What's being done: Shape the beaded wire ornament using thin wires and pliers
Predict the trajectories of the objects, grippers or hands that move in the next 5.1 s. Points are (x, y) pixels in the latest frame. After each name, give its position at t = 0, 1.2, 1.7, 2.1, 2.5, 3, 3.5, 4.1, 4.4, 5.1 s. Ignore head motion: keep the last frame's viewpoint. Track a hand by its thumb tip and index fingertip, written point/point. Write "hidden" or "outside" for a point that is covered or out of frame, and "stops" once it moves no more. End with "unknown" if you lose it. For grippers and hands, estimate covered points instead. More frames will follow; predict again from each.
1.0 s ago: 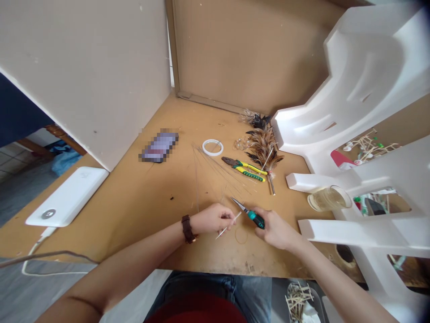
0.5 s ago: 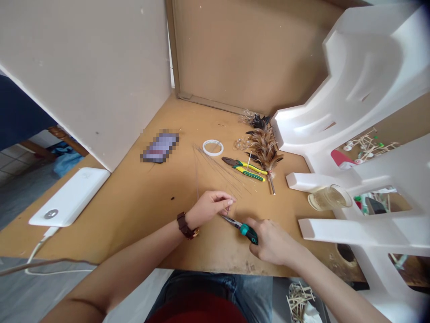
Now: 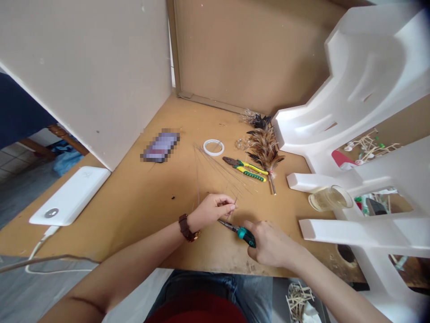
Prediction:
teal-handled needle-nose pliers: (241, 231) (264, 221) (260, 217) (260, 217) (260, 217) (259, 215) (244, 235) (242, 238) (256, 235) (277, 226)
thin silver wires: (232, 208) (242, 212) (238, 226) (238, 226) (237, 226) (238, 234) (233, 208) (237, 211) (229, 194) (237, 209)
left hand: (237, 206)/(234, 209) (243, 222)/(239, 220) (244, 228)/(241, 225) (244, 227)/(241, 225) (242, 228)/(240, 226) (240, 238)/(235, 235) (238, 209)/(234, 208) (240, 214)/(235, 214) (232, 199)/(228, 199) (240, 216)/(235, 213)
right hand: (256, 248)/(248, 240) (273, 236)/(261, 229) (270, 235)/(260, 229) (268, 234)/(261, 228) (268, 234)/(260, 229) (266, 232)/(253, 218) (258, 252)/(251, 245) (257, 256)/(246, 244) (270, 253)/(255, 235) (285, 242)/(270, 226)

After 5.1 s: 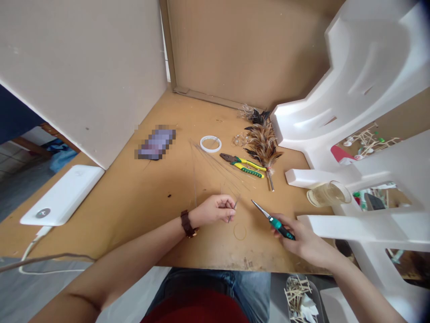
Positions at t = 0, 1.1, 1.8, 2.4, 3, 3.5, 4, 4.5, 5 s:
teal-handled needle-nose pliers: (275, 223) (260, 215) (261, 215) (261, 214) (258, 212) (259, 215) (259, 205) (258, 210) (251, 205)
thin silver wires: (234, 206) (237, 222) (238, 219) (238, 221) (237, 218) (235, 223) (234, 220) (231, 209) (222, 203)
left hand: (237, 213)/(232, 211) (241, 230)/(236, 226) (241, 228)/(235, 224) (241, 229)/(236, 225) (237, 224)/(234, 221) (238, 228)/(235, 224) (237, 225)/(233, 222) (227, 216)/(227, 217) (223, 207)/(220, 208)
right hand: (282, 239)/(268, 223) (266, 231)/(258, 224) (267, 230)/(258, 224) (267, 231)/(260, 225) (267, 228)/(253, 217) (266, 231)/(252, 215) (263, 218)/(258, 201) (263, 218)/(256, 202) (254, 211)/(251, 196)

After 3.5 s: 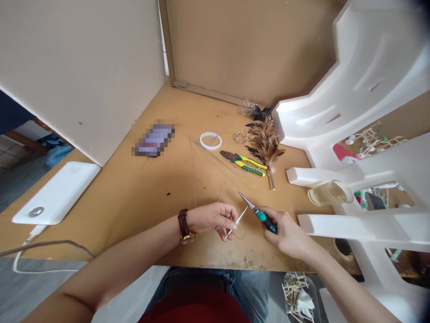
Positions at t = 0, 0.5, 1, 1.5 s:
teal-handled needle-nose pliers: (260, 214) (260, 203) (258, 208) (251, 203)
thin silver wires: (236, 223) (235, 220) (232, 208) (222, 202)
left hand: (239, 228)/(235, 224) (238, 225)/(233, 221) (228, 216)/(227, 217) (223, 206)/(220, 207)
right hand: (267, 231)/(253, 214) (264, 217)/(258, 199) (264, 217)/(257, 201) (254, 210)/(252, 195)

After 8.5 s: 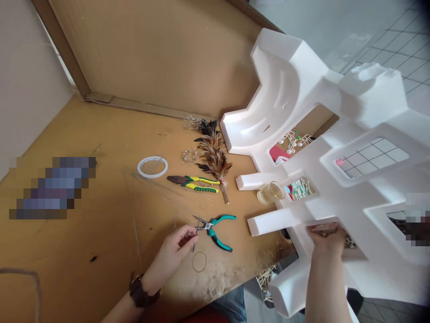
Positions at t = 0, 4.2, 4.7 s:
thin silver wires: (196, 235) (190, 226) (188, 224)
left hand: (197, 238)/(197, 240) (190, 234)/(191, 235) (187, 231)/(189, 232)

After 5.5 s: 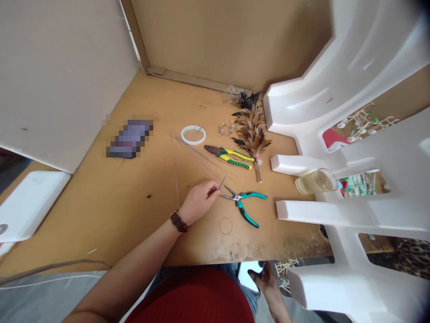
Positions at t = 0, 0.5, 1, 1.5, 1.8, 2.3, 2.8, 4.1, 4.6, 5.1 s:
thin silver wires: (220, 184) (220, 178) (217, 187) (219, 189) (220, 190) (220, 191) (220, 192) (206, 188) (207, 176) (211, 184)
left hand: (218, 191)/(218, 193) (218, 184)/(218, 187) (215, 193)/(216, 195) (217, 196)/(218, 198) (218, 196)/(218, 198) (218, 197)/(218, 199) (217, 197)/(218, 199) (208, 186)/(206, 188) (204, 179)/(207, 181) (206, 192)/(206, 190)
right hand: (252, 271)/(258, 260) (253, 268)/(254, 260) (251, 265)/(254, 259) (252, 270)/(255, 263) (255, 264)/(256, 262) (257, 260)/(258, 258) (252, 272)/(261, 262) unknown

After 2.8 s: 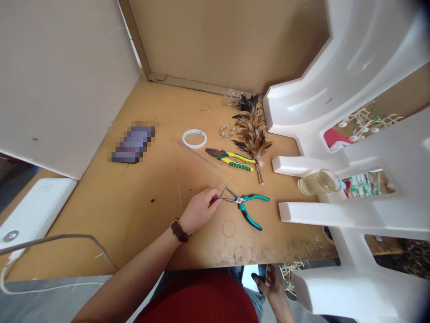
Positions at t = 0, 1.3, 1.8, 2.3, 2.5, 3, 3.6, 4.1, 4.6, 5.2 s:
thin silver wires: (222, 195) (208, 190) (209, 179) (213, 186) stops
left hand: (219, 200)/(220, 202) (210, 189)/(208, 191) (205, 181)/(208, 183) (208, 195)/(208, 193) (206, 192)/(206, 191) (207, 193)/(207, 193) stops

